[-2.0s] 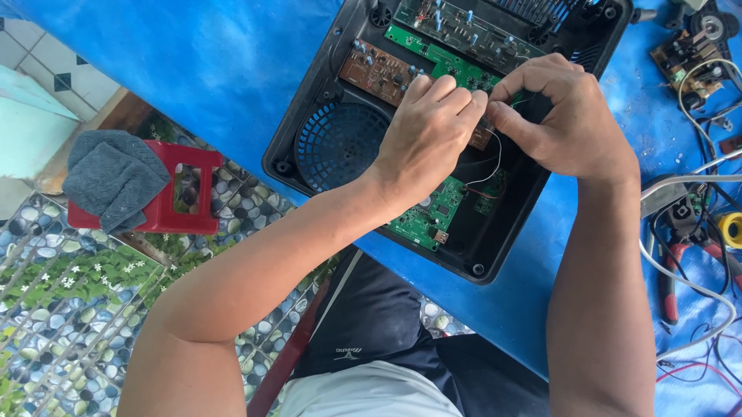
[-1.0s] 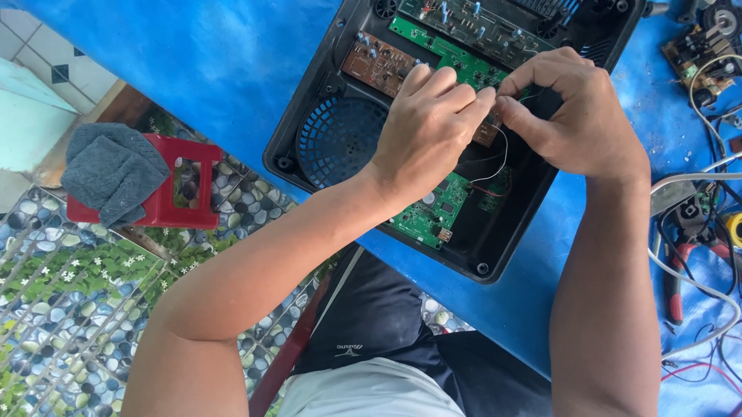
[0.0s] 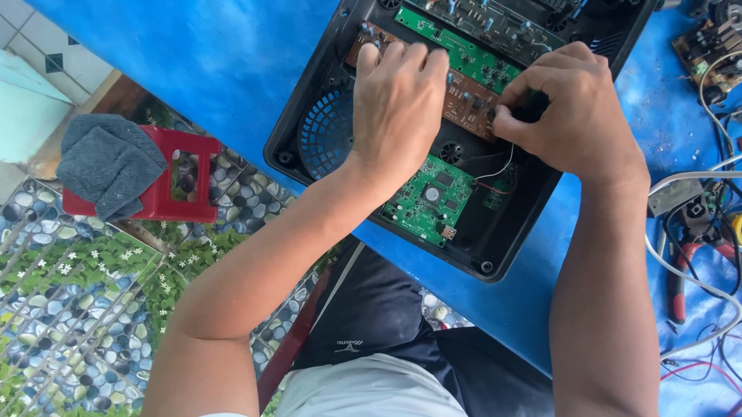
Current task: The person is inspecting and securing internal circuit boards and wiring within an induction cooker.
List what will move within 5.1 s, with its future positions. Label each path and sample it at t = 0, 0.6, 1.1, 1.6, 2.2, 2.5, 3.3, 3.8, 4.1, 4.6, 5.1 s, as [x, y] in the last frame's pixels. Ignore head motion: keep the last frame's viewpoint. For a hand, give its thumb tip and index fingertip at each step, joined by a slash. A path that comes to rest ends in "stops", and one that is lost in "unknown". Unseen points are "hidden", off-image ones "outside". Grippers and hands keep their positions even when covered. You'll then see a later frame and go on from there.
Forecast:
left hand: [436, 65]/[434, 69] [435, 81]/[433, 64] [436, 84]/[432, 58] [435, 82]/[432, 58] [433, 80]/[430, 64] [430, 77]/[429, 66] [436, 78]/[431, 70] [426, 75]/[425, 91] [425, 74]/[423, 98] stops

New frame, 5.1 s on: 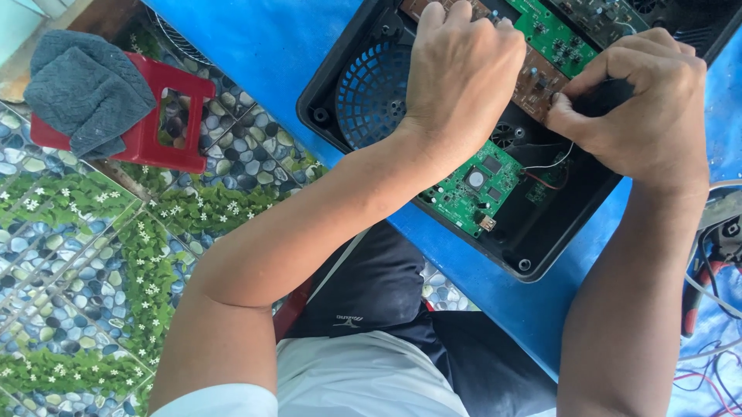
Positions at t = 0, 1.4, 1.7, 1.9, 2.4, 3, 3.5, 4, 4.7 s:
left hand: [496, 36]/[488, 76] [497, 35]/[490, 77] [493, 33]/[492, 80] [495, 32]/[492, 78] [486, 36]/[492, 83] [474, 38]/[489, 87] [493, 33]/[492, 84] stops
right hand: [566, 92]/[578, 98] [544, 90]/[568, 88] [547, 88]/[568, 89] [546, 88]/[567, 87] [548, 85]/[568, 87] [554, 84]/[569, 81] [548, 86]/[565, 80] [543, 84]/[550, 77] [540, 85]/[539, 78]

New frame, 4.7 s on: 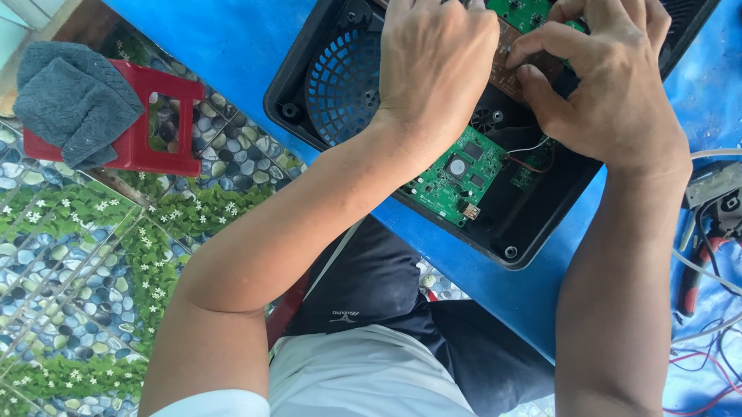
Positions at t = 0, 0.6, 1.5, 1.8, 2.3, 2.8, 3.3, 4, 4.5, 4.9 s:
left hand: [468, 19]/[466, 64] [467, 18]/[465, 55] [180, 74]/[170, 46] [295, 174]/[273, 148] [349, 210]/[317, 185] [360, 199]/[330, 173] [378, 198]/[337, 162] [370, 195]/[331, 169] [375, 205]/[357, 176] [377, 207]/[365, 176]
right hand: [520, 66]/[517, 59] [523, 56]/[523, 55] [691, 13]/outside [712, 14]/outside outside outside outside outside [696, 306]/[710, 287] [618, 290]/[624, 283]

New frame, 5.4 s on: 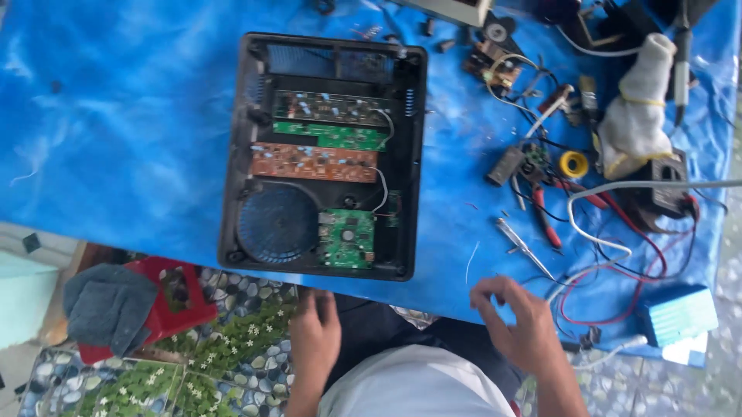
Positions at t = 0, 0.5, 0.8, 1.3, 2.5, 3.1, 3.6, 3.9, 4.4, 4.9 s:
thin pale blue wire: [470, 265] [416, 305] [426, 323] [453, 325] [457, 327] [440, 317] [454, 303] [414, 294] [397, 313] [407, 315]
left hand: [329, 296]/[327, 295] [403, 323]/[414, 315] [416, 323]/[419, 329] [440, 341]/[433, 342] [441, 340]/[448, 339] [430, 326]/[435, 336] [419, 329]/[427, 338] [386, 313]/[399, 307] [384, 315]/[376, 331] [399, 329]/[383, 340]
right hand: [478, 298]/[476, 298] [416, 338]/[412, 329] [435, 328]/[435, 305] [466, 310]/[461, 310] [514, 286]/[514, 285] [446, 315]/[438, 309] [471, 283]/[466, 277] [426, 304]/[420, 296] [401, 321]/[399, 313] [411, 316]/[410, 311]

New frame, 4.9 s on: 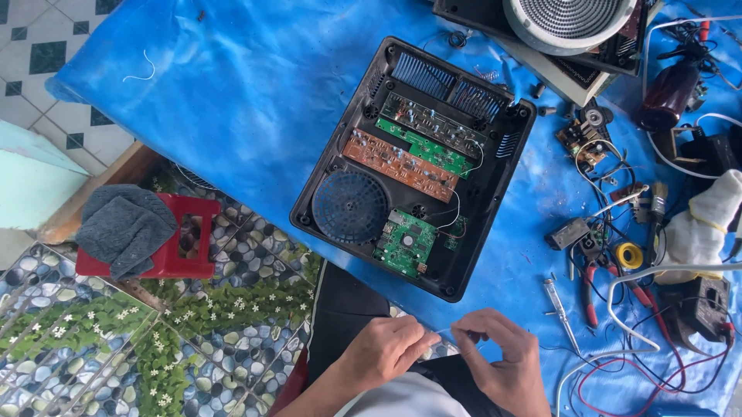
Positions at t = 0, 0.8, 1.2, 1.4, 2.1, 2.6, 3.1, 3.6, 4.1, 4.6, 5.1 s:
thin pale blue wire: [445, 332] [425, 325] hidden hidden hidden hidden hidden hidden hidden hidden [442, 145]
left hand: [435, 342]/[413, 347] [419, 334]/[417, 329] [398, 315]/[399, 315] [374, 290]/[376, 295] [403, 138]/[417, 112] [405, 147]/[425, 125] [408, 147]/[418, 134] stops
right hand: [454, 333]/[454, 328] [428, 333]/[429, 322] [469, 284]/[471, 289] [476, 210]/[478, 212] [466, 131]/[467, 132] [461, 134]/[462, 131] [457, 132]/[453, 128] [456, 131]/[453, 128] [453, 134]/[451, 131] [449, 143]/[452, 125] [435, 146]/[431, 138]

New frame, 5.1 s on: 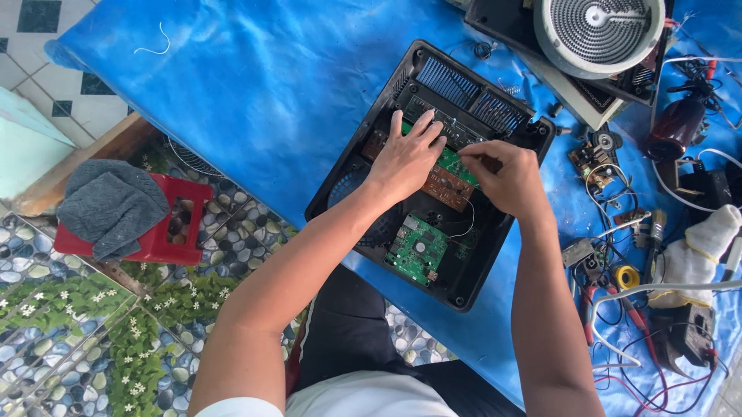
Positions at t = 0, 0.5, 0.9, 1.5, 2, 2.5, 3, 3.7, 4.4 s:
thin pale blue wire: [471, 156] [454, 166] [453, 169] [457, 151] [459, 151] [461, 155] [467, 156] hidden hidden
left hand: [427, 153]/[441, 144] [421, 150]/[441, 143] [421, 151]/[441, 143] [444, 153]/[445, 144] [450, 153]/[455, 150] [451, 156]/[460, 157] [447, 145]/[449, 152] [420, 167]/[425, 167] [397, 181]/[405, 182]
right hand: [464, 156]/[460, 148] [459, 165]/[454, 157] [464, 166]/[458, 159] [468, 149]/[467, 150] [469, 148]/[467, 149] [467, 148]/[467, 150] [458, 158]/[459, 149] [455, 166]/[458, 161] [450, 164]/[450, 162]

